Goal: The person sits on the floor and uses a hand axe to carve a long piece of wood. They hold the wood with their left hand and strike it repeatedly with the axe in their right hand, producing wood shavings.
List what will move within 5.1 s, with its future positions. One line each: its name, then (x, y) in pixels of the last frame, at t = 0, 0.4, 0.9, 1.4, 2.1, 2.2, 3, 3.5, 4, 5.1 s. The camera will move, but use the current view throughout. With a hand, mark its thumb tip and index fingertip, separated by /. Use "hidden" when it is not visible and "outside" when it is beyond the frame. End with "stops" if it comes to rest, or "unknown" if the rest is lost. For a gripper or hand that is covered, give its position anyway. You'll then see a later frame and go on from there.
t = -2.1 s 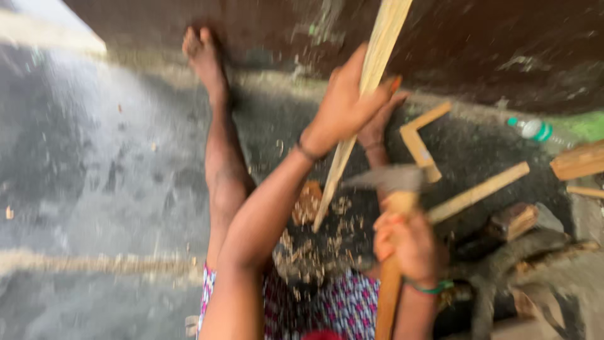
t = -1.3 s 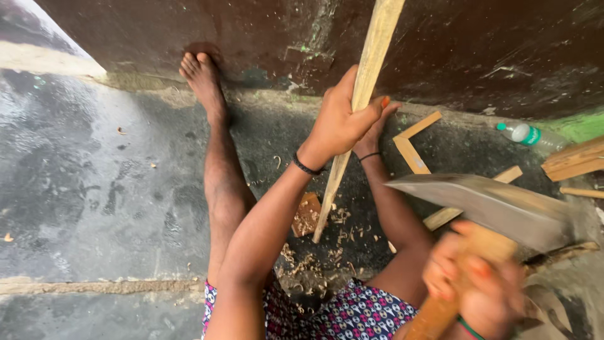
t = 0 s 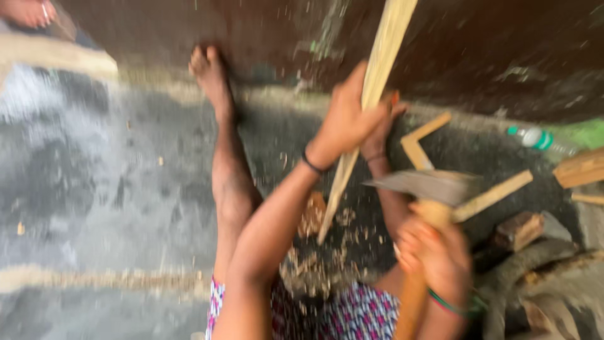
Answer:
long tapered piece of wood: (368, 106) (357, 107) (349, 117) (355, 110) (351, 108) (348, 113) (355, 112) (349, 114) (345, 114) (339, 121)
hand axe with wooden handle: (427, 227) (362, 223) (446, 250) (433, 238) (455, 251) (451, 254) (374, 235) (450, 245) (397, 225) (363, 230)
left hand: (391, 96)/(382, 71) (388, 100)/(379, 72) (373, 98)/(365, 82) (375, 95)/(367, 74) (374, 86)/(364, 62) (373, 88)/(361, 69) (376, 82)/(363, 67) (373, 85)/(361, 63) (369, 85)/(355, 65) (369, 80)/(355, 49)
right hand: (423, 230)/(412, 220) (358, 225)/(351, 218) (437, 251)/(419, 227) (425, 238)/(413, 217) (446, 254)/(430, 222) (439, 256)/(421, 229) (369, 229)/(365, 220) (438, 249)/(425, 222) (391, 227)/(383, 212) (363, 236)/(359, 225)

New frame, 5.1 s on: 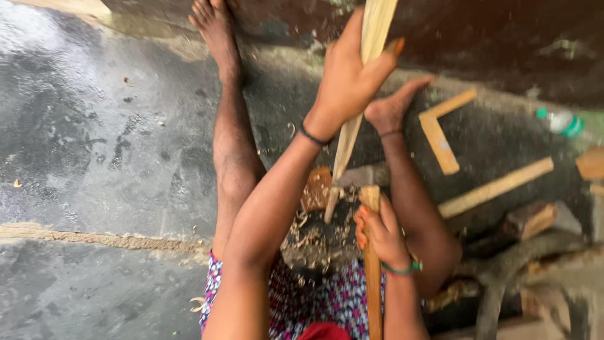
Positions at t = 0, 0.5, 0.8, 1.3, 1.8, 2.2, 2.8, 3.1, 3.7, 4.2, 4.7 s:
long tapered piece of wood: (361, 94) (375, 101) (358, 101) (358, 97) (354, 89) (356, 91) (360, 83) (364, 82) (373, 84) (373, 81) (364, 88)
hand axe with wooden handle: (371, 212) (389, 225) (375, 223) (352, 211) (408, 225) (383, 209) (362, 215) (421, 227) (402, 216) (361, 213) (355, 214)
left hand: (402, 48)/(390, 7) (408, 67)/(399, 32) (388, 56)/(377, 24) (399, 50)/(383, 11) (382, 53)/(370, 29) (392, 45)/(377, 17) (389, 55)/(379, 24) (399, 51)/(384, 28) (409, 50)/(390, 18) (409, 52)/(388, 10) (400, 47)/(378, 14)
right hand: (370, 218)/(367, 207) (387, 224)/(381, 215) (371, 219)/(367, 213) (347, 212)/(346, 206) (402, 220)/(393, 205) (379, 212)/(373, 203) (356, 208)/(352, 198) (411, 227)/(403, 207) (399, 217)/(391, 200) (358, 215)/(354, 206) (349, 213)/(346, 205)

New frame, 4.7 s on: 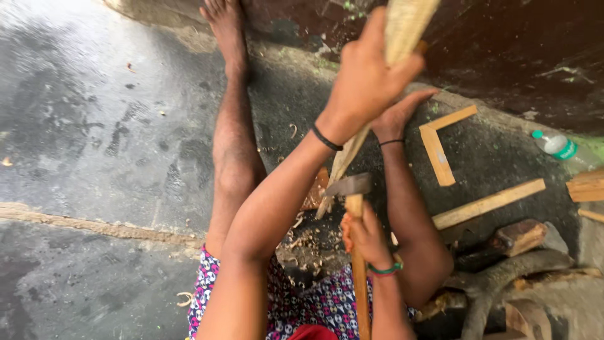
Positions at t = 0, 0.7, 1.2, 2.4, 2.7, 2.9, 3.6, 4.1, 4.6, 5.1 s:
long tapered piece of wood: (379, 94) (382, 97) (391, 96) (332, 99) (333, 102) (335, 97) (364, 97) (387, 98) (379, 103) (357, 109)
hand axe with wooden handle: (356, 219) (367, 222) (394, 229) (376, 232) (355, 212) (341, 209) (343, 206) (341, 210) (345, 212) (352, 211)
left hand: (421, 55)/(402, 21) (421, 56)/(404, 22) (430, 65)/(410, 35) (360, 57)/(356, 51) (363, 64)/(354, 51) (368, 61)/(364, 40) (409, 53)/(405, 8) (449, 61)/(440, 23) (444, 45)/(444, 40) (432, 41)/(423, 48)
right hand: (350, 218)/(347, 209) (361, 216)/(358, 208) (385, 226)/(381, 219) (370, 225)/(367, 220) (347, 201)/(348, 199) (332, 201)/(333, 201) (333, 197)/(344, 188) (331, 196)/(350, 170) (335, 198)/(347, 166) (342, 198)/(353, 165)

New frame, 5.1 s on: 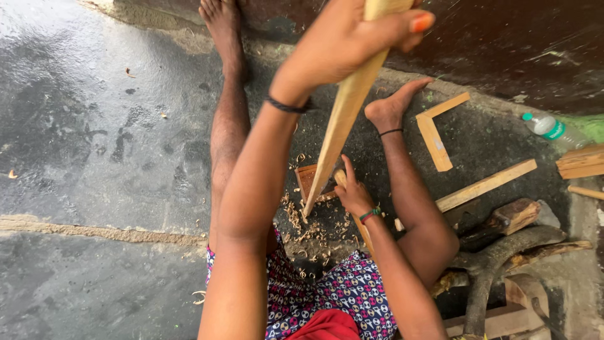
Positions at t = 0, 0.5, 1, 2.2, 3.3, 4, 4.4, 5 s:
long tapered piece of wood: (351, 93) (350, 82) (347, 90) (380, 81) (393, 77) (399, 80) (391, 68) (370, 73)
hand axe with wooden handle: (350, 200) (348, 193) (350, 194) (432, 214) (485, 243) (500, 244) (394, 200) (377, 202)
left hand: (422, 17)/(414, 27) (419, 1)/(414, 2) outside (446, 35)/outside (459, 25)/outside (470, 30)/outside (441, 14)/outside (419, 12)/outside
right hand: (340, 188)/(348, 155) (336, 185)/(344, 150) (337, 185)/(348, 151) (422, 209)/(477, 160) (466, 233)/(587, 206) (472, 229)/(592, 207) (381, 195)/(425, 145) (365, 196)/(400, 153)

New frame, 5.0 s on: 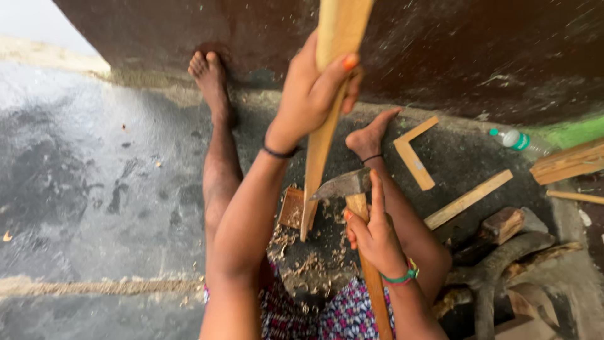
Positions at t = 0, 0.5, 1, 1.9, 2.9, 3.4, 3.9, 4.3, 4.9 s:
long tapered piece of wood: (329, 109) (344, 106) (352, 113) (345, 118) (345, 123) (342, 115) (347, 121) (336, 125) (340, 126)
hand axe with wooden handle: (361, 222) (389, 227) (361, 229) (401, 227) (384, 220) (354, 224) (402, 225) (413, 226) (384, 223)
left hand: (356, 61)/(359, 45) (380, 81)/(369, 38) (380, 104)/(376, 73) (362, 113)/(355, 100) (365, 111)/(359, 86) (362, 112)/(356, 92) (367, 120)/(360, 101) (355, 113)/(351, 94) (360, 116)/(355, 97)
right hand: (349, 217)/(374, 175) (378, 219)/(418, 175) (350, 223)/(375, 185) (388, 219)/(435, 179) (374, 214)/(412, 174) (343, 219)/(367, 179) (387, 219)/(435, 180) (401, 216)/(449, 177) (375, 214)/(415, 173)

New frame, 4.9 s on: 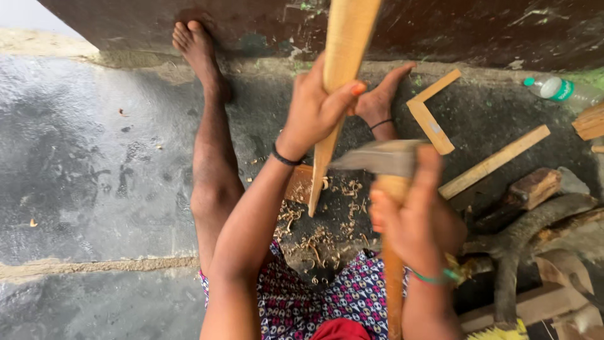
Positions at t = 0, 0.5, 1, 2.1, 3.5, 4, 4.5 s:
long tapered piece of wood: (336, 97) (332, 97) (349, 98) (351, 103) (352, 100) (346, 104) (346, 110)
hand axe with wooden handle: (392, 206) (365, 202) (388, 212) (421, 204) (436, 206) (370, 210) (372, 210)
left hand: (358, 84)/(352, 58) (359, 77)/(351, 53) (377, 80)/(361, 54) (379, 91)/(375, 59) (382, 87)/(374, 58) (378, 88)/(366, 57) (380, 85)/(367, 57)
right hand: (382, 196)/(429, 148) (353, 193)/(383, 150) (375, 199)/(394, 166) (407, 197)/(471, 154) (416, 196)/(481, 159) (358, 204)/(390, 160) (361, 203)/(391, 162)

